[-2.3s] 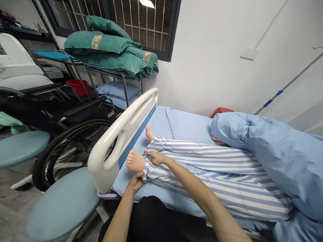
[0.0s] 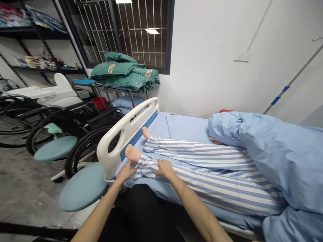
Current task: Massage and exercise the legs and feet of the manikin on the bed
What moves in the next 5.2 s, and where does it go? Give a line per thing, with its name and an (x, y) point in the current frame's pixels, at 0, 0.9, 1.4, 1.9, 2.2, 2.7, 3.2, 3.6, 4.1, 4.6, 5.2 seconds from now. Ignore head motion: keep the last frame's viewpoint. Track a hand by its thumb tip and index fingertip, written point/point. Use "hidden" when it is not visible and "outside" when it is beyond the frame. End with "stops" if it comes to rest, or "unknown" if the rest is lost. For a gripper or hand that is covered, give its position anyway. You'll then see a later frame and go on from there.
manikin's left leg in striped pajamas: (199, 182) (194, 182) (183, 180) stops
manikin's right leg in striped pajamas: (202, 153) (202, 153) (202, 153) (202, 153) (202, 153) (202, 153) (202, 153) (202, 153) (202, 153) (202, 153) (182, 149)
left hand: (135, 171)/(134, 165) (153, 158)/(154, 160) (154, 159)/(154, 162) (154, 159)/(154, 162) (153, 160)/(153, 161) (154, 161)/(153, 162) (155, 164)/(155, 164) (159, 163)/(158, 162) (161, 160)/(158, 161) unknown
right hand: (157, 175)/(158, 164) (152, 167)/(153, 159) (154, 137)/(152, 136) (155, 135)/(156, 132) (167, 142)/(167, 141) (161, 171)/(163, 164) (160, 175)/(165, 166) (161, 174)/(165, 166) (162, 173)/(165, 166) (160, 162)/(161, 159) (147, 143)/(150, 137)

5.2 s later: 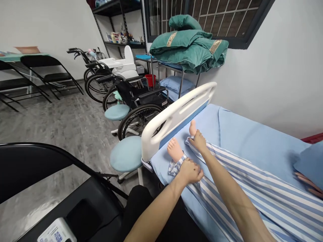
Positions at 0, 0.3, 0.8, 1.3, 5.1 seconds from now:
manikin's right leg in striped pajamas: (240, 169) (247, 176) (260, 185) (270, 194) (287, 173)
left hand: (202, 171)/(197, 171) (202, 170)/(198, 171) (211, 185)/(206, 174) (206, 180)/(207, 172) (219, 137)/(217, 125)
right hand: (190, 139)/(196, 132) (192, 144)/(198, 138) (198, 152)/(204, 141) (208, 155)/(208, 147) unknown

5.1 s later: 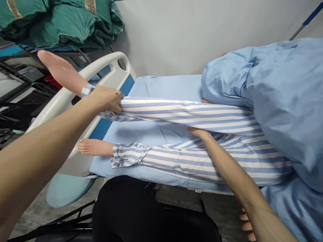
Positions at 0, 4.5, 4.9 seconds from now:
manikin's right leg in striped pajamas: (169, 112) (179, 111) (174, 118)
left hand: (123, 112)/(120, 101) (135, 125)/(133, 118) (126, 122)/(126, 117)

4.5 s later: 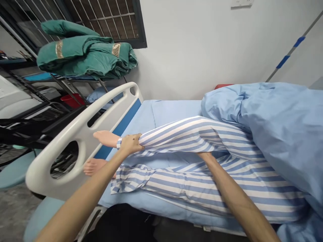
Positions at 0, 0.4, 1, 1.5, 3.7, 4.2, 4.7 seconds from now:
manikin's left leg in striped pajamas: (189, 186) (189, 186) (189, 186) (178, 183) (175, 177) (182, 173) (208, 157)
manikin's right leg in striped pajamas: (184, 134) (180, 140) (182, 145) stops
left hand: (142, 146)/(141, 139) (133, 142)/(133, 137) (142, 161)/(144, 148) (124, 177)/(132, 170) (120, 164)/(128, 160) (129, 169)/(133, 160) (167, 177)/(168, 166)

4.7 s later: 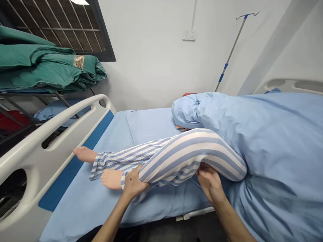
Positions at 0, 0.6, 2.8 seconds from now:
manikin's left leg in striped pajamas: (179, 153) (175, 156) (191, 158)
left hand: (146, 181)/(146, 170) (138, 181)/(138, 173) (153, 186)/(150, 174)
right hand: (199, 171)/(200, 166) (201, 174)/(203, 176) (219, 172)/(205, 155)

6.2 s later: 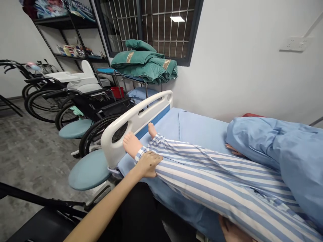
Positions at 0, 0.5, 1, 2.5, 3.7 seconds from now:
manikin's left leg in striped pajamas: (199, 187) (188, 180) (184, 181) (180, 183) (187, 186)
left hand: (156, 170)/(160, 163) (152, 164)/(159, 159) (153, 168)/(159, 163) (150, 169)/(157, 164) (151, 159)/(153, 158)

